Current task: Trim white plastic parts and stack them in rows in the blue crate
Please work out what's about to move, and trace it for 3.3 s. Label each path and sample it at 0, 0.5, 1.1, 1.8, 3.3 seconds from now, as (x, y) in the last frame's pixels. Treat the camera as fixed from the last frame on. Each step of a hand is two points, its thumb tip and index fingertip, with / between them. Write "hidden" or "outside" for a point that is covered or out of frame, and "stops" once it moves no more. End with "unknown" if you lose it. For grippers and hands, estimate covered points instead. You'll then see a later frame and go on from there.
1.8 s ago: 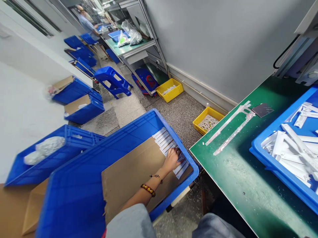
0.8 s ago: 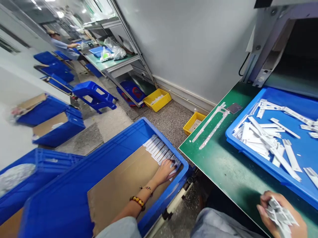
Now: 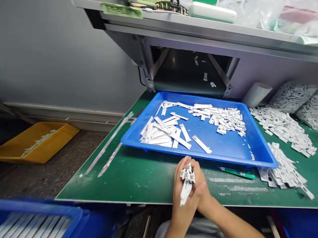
bunch of white plastic strips: (187, 181) (167, 185) (186, 189) (177, 192) (184, 180)
white plastic strip: (202, 144) (202, 144) (198, 140) (188, 130) hidden
left hand: (198, 180)/(186, 159) (175, 172)/(175, 169) (187, 181)/(188, 181) (183, 179)/(185, 181) (191, 174)/(188, 170)
right hand: (181, 179)/(178, 173) (220, 170)/(210, 158) (196, 137)/(196, 139) (190, 135)/(191, 130) (189, 184)/(188, 161)

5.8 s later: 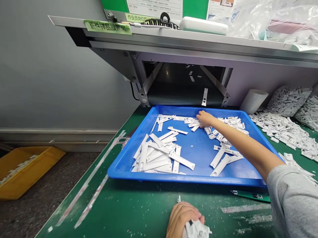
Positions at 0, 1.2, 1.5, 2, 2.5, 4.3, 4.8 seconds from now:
bunch of white plastic strips: (196, 229) (206, 233) outside (202, 235) (203, 237) hidden outside
white plastic strip with holes: (205, 97) (213, 154) (203, 153) stops
left hand: (198, 210)/(199, 223) (204, 214)/(205, 225) (204, 215)/(206, 227) (203, 216)/(204, 228) (202, 217)/(203, 227) unknown
right hand: (201, 126)/(197, 119) (222, 151)/(213, 148) (213, 121)/(210, 119) (200, 136)/(200, 135) (185, 124)/(186, 122) (220, 142)/(215, 140) (219, 147)/(214, 141)

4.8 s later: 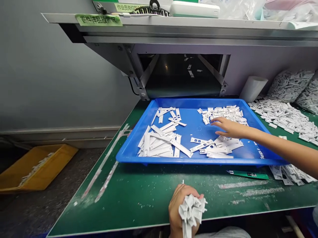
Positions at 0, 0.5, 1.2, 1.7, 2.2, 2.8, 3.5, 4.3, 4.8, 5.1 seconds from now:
bunch of white plastic strips: (191, 211) (194, 204) (199, 202) (202, 201) (200, 201) (202, 204) (200, 209) (206, 207) (206, 212) (199, 212)
green utility knife: (249, 175) (241, 173) (219, 193) (219, 188) (220, 187) (220, 178) (231, 178) (221, 187) (223, 184) (232, 178)
white plastic strip: hidden hidden hidden hidden hidden hidden (206, 191) (208, 188) (208, 189) (208, 181)
left hand: (199, 195)/(198, 200) (201, 193)/(196, 193) (203, 186)/(199, 188) (204, 185)/(201, 187) (204, 187)/(202, 188) (204, 186)/(202, 189) (201, 192)/(201, 193) (204, 193)/(205, 194) (203, 195)/(205, 196) (201, 197)/(200, 187)
right hand: (215, 134)/(211, 129) (249, 183)/(239, 171) (231, 199)/(214, 188) (230, 198)/(215, 182) (230, 196)/(217, 180) (225, 190)/(216, 175) (231, 187)/(220, 181) (216, 190)/(224, 199) (218, 186)/(212, 179) (224, 178)/(222, 171)

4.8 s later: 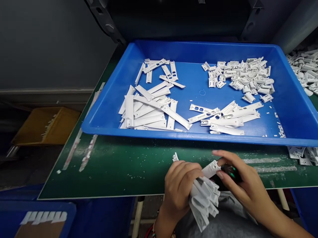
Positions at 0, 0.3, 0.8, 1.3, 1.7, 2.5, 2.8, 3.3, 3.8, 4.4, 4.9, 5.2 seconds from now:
bunch of white plastic strips: (203, 198) (194, 196) (190, 192) (190, 190) (191, 188) (189, 189) (188, 191) (188, 191) (191, 192) (195, 197) (194, 194) (194, 193)
green utility knife: (230, 171) (242, 161) (232, 164) (224, 175) (223, 174) (221, 174) (227, 166) (225, 162) (217, 179) (236, 170) (233, 172) (222, 176)
white plastic strip: (208, 171) (208, 159) stops
white plastic strip: hidden hidden hidden hidden (203, 169) (203, 171) (202, 172) (203, 174) (205, 173) (212, 166) (200, 152) (191, 154)
left hand: (200, 179)/(202, 179) (197, 178)/(198, 168) (194, 175)/(199, 167) unknown
right hand: (221, 169)/(214, 161) (229, 158)/(227, 149) (226, 161)/(222, 150) (226, 176)/(210, 166) (229, 178)/(213, 165) (226, 175)/(213, 164) (229, 171)/(215, 159) (228, 169)/(215, 161) (216, 179)/(219, 192) (225, 169)/(219, 165) (235, 173)/(221, 170) (227, 178)/(213, 172)

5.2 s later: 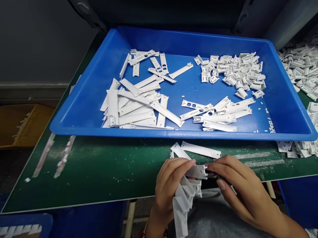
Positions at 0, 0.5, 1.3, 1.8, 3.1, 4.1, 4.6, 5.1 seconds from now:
green utility knife: (215, 175) (214, 174) (218, 163) (212, 172) (215, 180) (232, 174) (217, 174) (208, 178)
white plastic strip: (197, 172) (197, 174) (198, 175) (199, 175) (201, 174) (192, 147) stops
left hand: (190, 176)/(197, 163) (188, 178)/(196, 166) (189, 180)/(199, 168) (190, 181)/(199, 166) (192, 183)/(200, 165) (192, 172)/(196, 173) (195, 179)/(196, 170) (189, 177)/(196, 168)
right hand: (220, 178)/(205, 172) (218, 176)/(205, 165) (220, 168)/(207, 160) (222, 175)/(204, 171) (210, 181)/(221, 192) (212, 175)/(208, 156) (211, 184)/(199, 163) (211, 182)/(196, 180)

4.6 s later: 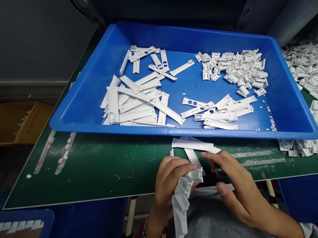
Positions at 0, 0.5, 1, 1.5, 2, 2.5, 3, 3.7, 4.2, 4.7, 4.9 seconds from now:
bunch of white plastic strips: (184, 194) (184, 192) (182, 194) (182, 194) (181, 196) (182, 195) (183, 195) (184, 194) (162, 198) (182, 200) (180, 199)
green utility knife: (219, 172) (209, 175) (208, 174) (208, 173) (217, 164) (208, 170) (210, 170) (206, 180) (232, 161) (222, 180) (218, 177)
white plastic strip: (195, 175) (196, 174) (196, 174) (195, 174) (195, 175) (195, 174) (196, 173) (197, 172) (199, 149) (196, 148) (196, 148)
left hand: (196, 176)/(197, 168) (190, 174)/(197, 165) (192, 169)/(196, 165) (192, 172)/(197, 165) (193, 175)/(196, 167) unknown
right hand: (213, 181)/(200, 161) (213, 180)/(197, 177) (210, 176)/(199, 174) (210, 174)/(201, 169) (216, 169)/(209, 169) (208, 175)/(201, 173) (213, 170)/(206, 177) (202, 181)/(203, 186) (220, 158)/(217, 148) (202, 183)/(194, 171) (212, 182)/(197, 166)

